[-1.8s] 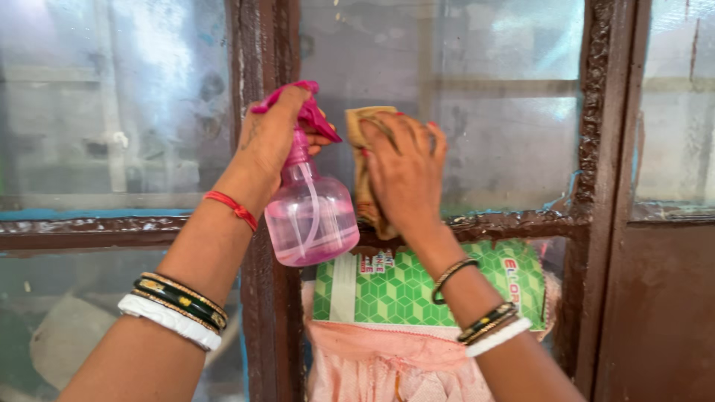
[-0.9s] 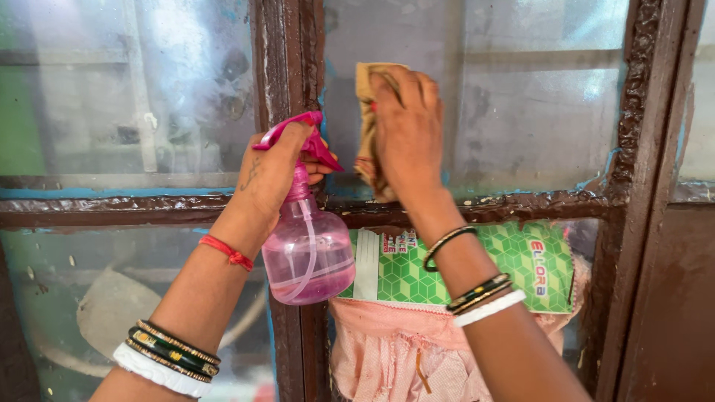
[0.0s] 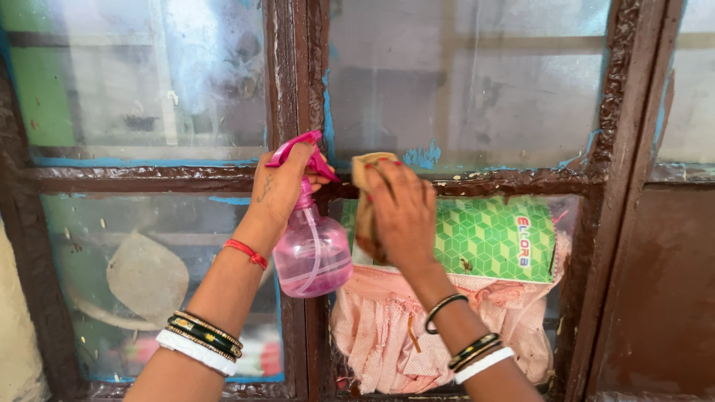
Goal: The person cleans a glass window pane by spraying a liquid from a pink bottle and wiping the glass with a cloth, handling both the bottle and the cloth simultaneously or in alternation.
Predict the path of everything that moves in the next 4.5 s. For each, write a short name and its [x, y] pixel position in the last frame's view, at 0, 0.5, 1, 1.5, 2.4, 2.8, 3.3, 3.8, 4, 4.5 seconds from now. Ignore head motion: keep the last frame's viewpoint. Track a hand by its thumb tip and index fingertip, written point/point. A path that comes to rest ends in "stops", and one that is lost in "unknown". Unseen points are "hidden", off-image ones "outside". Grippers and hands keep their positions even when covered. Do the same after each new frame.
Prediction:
pink spray bottle: [308, 228] [316, 236] [345, 262] [379, 276] [462, 308] [502, 315] [502, 333] [491, 352] [480, 360] [472, 376]
tan cleaning cloth: [371, 205] [371, 223] [411, 224] [463, 221] [536, 270] [536, 264] [539, 270] [551, 277] [507, 302] [522, 303]
left hand: [309, 142]/[323, 159] [312, 151]/[326, 164] [342, 183]/[354, 192] [376, 202]/[388, 206] [468, 233]/[474, 241] [509, 245]/[512, 256] [502, 264]/[507, 273] [489, 285]/[492, 289] [478, 294]/[479, 297] [471, 307]/[473, 313]
right hand: [375, 194]/[372, 167] [375, 220]/[371, 193] [412, 218]/[414, 190] [473, 206]/[479, 185] [538, 256]/[539, 240] [546, 255]/[548, 234] [541, 263]/[549, 239] [555, 270]/[562, 247] [517, 296]/[517, 275] [526, 294]/[533, 271]

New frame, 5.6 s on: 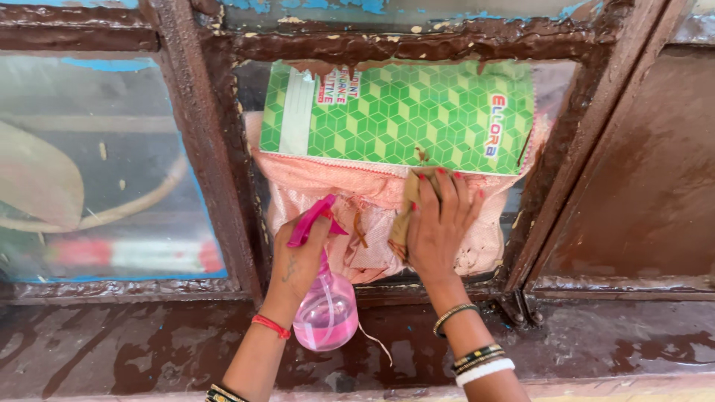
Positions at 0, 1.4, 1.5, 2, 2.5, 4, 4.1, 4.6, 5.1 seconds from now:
pink spray bottle: [324, 286] [221, 291] [214, 297] [177, 290] [166, 254] [122, 216] [126, 212] [130, 147] [98, 51]
tan cleaning cloth: [410, 214] [266, 218] [264, 239] [241, 185] [172, 139] [146, 60] [155, 90] [136, 37] outside
left hand: [324, 220]/[330, 217] [212, 215]/[230, 211] [206, 220]/[224, 214] [162, 208]/[186, 198] [143, 173]/[163, 159] [88, 122]/[120, 127] [94, 115]/[126, 127] [78, 27]/[118, 43] outside
right hand: [416, 205]/[420, 177] [274, 206]/[261, 181] [271, 228]/[259, 206] [248, 169]/[244, 142] [175, 128]/[150, 90] [144, 38]/outside [153, 69]/[132, 23] [137, 12]/outside outside

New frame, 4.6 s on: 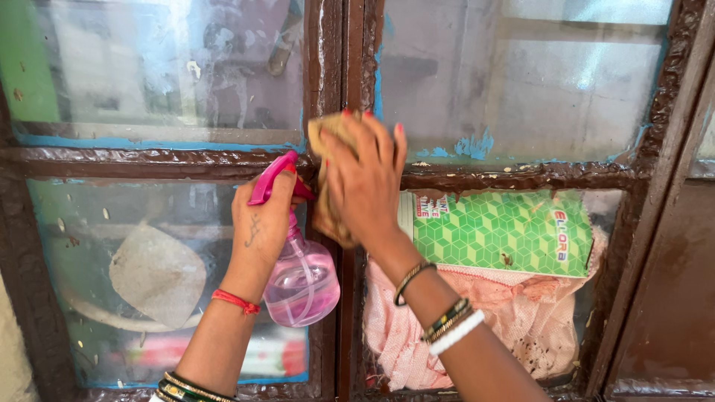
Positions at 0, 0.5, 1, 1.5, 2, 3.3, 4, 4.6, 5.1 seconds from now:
pink spray bottle: [296, 255] [295, 186] [291, 173] [310, 177] [325, 187] [382, 187] [425, 163] [452, 160] [478, 159]
tan cleaning cloth: [331, 179] [334, 133] [337, 102] [338, 121] [361, 121] [443, 107] [495, 82] [543, 84] [576, 103]
left hand: [288, 171]/[298, 178] [289, 92]/[301, 112] [287, 75]/[299, 86] [314, 78]/[310, 92] [326, 84]/[329, 98] [387, 88]/[389, 108] [432, 67]/[437, 84] [465, 61]/[467, 82] [493, 62]/[497, 84]
right hand: [333, 162]/[328, 133] [337, 114]/[333, 79] [336, 79]/[330, 48] [343, 99]/[336, 66] [368, 104]/[374, 63] [442, 90]/[451, 59] [499, 64]/[515, 32] [546, 65]/[564, 36] [572, 84]/[590, 57]

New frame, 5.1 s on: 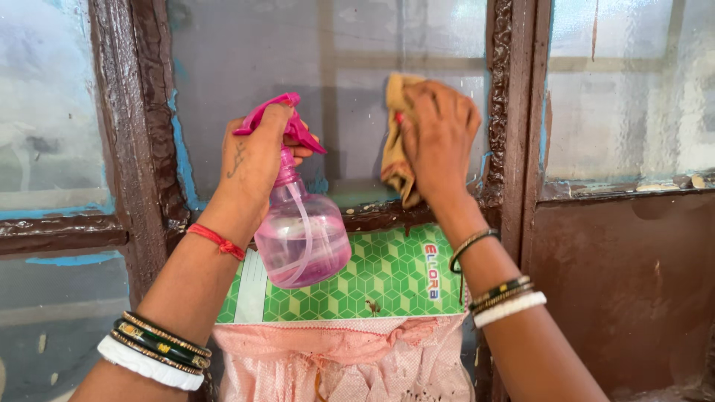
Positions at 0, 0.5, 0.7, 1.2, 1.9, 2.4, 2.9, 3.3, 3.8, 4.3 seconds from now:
pink spray bottle: [294, 208] [332, 204] [355, 196] [397, 186] [394, 190] [374, 180] [328, 170] [291, 172] [250, 187] [224, 209]
tan cleaning cloth: [402, 138] [414, 154] [443, 121] [459, 137] [431, 142] [423, 117] [417, 102] [403, 119] [350, 136] [271, 124]
left hand: [285, 104]/[303, 126] [330, 104]/[342, 127] [353, 95]/[364, 116] [390, 89]/[401, 106] [387, 92]/[398, 104] [369, 79]/[379, 97] [315, 64]/[332, 81] [269, 63]/[291, 81] [222, 76]/[250, 94] [197, 98]/[226, 113]
right hand: [396, 120]/[403, 93] [410, 137]/[416, 109] [448, 101]/[459, 74] [462, 115]/[469, 90] [440, 114]/[449, 91] [431, 91]/[438, 63] [422, 75]/[432, 46] [400, 92]/[404, 66] [346, 115]/[342, 85] [267, 96]/[260, 62]

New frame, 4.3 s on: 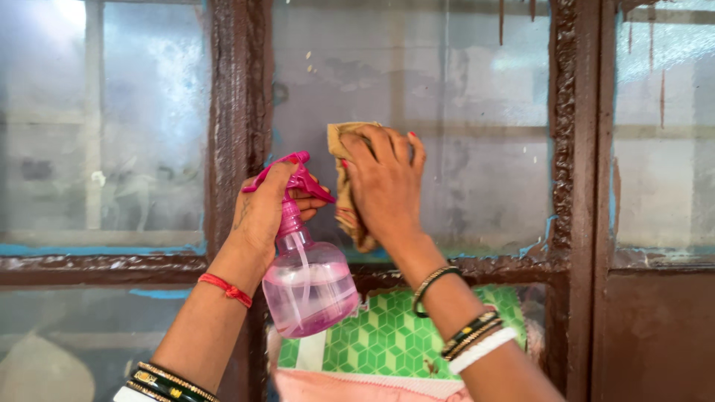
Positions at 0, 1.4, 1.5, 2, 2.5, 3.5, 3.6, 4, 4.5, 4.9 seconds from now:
pink spray bottle: [302, 259] [102, 257] [79, 259] [3, 267] outside outside outside [1, 401] [74, 397] [150, 367]
tan cleaning cloth: [351, 185] [169, 172] [157, 175] [132, 191] [82, 217] [46, 289] [55, 293] [87, 305] [123, 304] [177, 279]
left hand: [292, 163]/[310, 174] [82, 150]/[110, 161] [59, 149]/[88, 162] outside/[8, 178] outside outside outside [18, 291]/[47, 299] [91, 289]/[117, 288] [156, 265]/[179, 255]
right hand: [349, 161]/[347, 134] [176, 142]/[160, 109] [162, 147]/[149, 113] [138, 165]/[126, 132] [90, 190]/[76, 160] [55, 260]/[42, 231] [64, 264]/[52, 237] [100, 277]/[90, 248] [138, 278]/[125, 247] [190, 253]/[178, 221]

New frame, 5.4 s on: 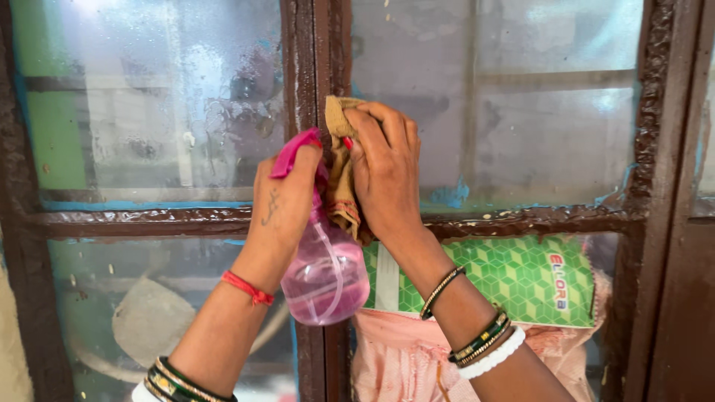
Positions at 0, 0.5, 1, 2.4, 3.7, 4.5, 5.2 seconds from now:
pink spray bottle: [320, 243] [356, 221] [417, 214] [589, 276] [564, 354] [521, 377] [440, 381]
tan cleaning cloth: [344, 168] [394, 146] [474, 146] [629, 223] [598, 298] [560, 333] [476, 337]
left hand: [312, 144]/[325, 167] [349, 119]/[357, 144] [418, 118]/[422, 139] [605, 184]/[594, 195] [572, 264]/[567, 279] [523, 289]/[525, 307] [441, 300]/[448, 305]
right hand: [356, 147]/[351, 112] [405, 118]/[403, 83] [487, 119]/[492, 84] [646, 202]/[651, 171] [614, 276]/[611, 250] [574, 314]/[570, 284] [490, 316]/[484, 290]

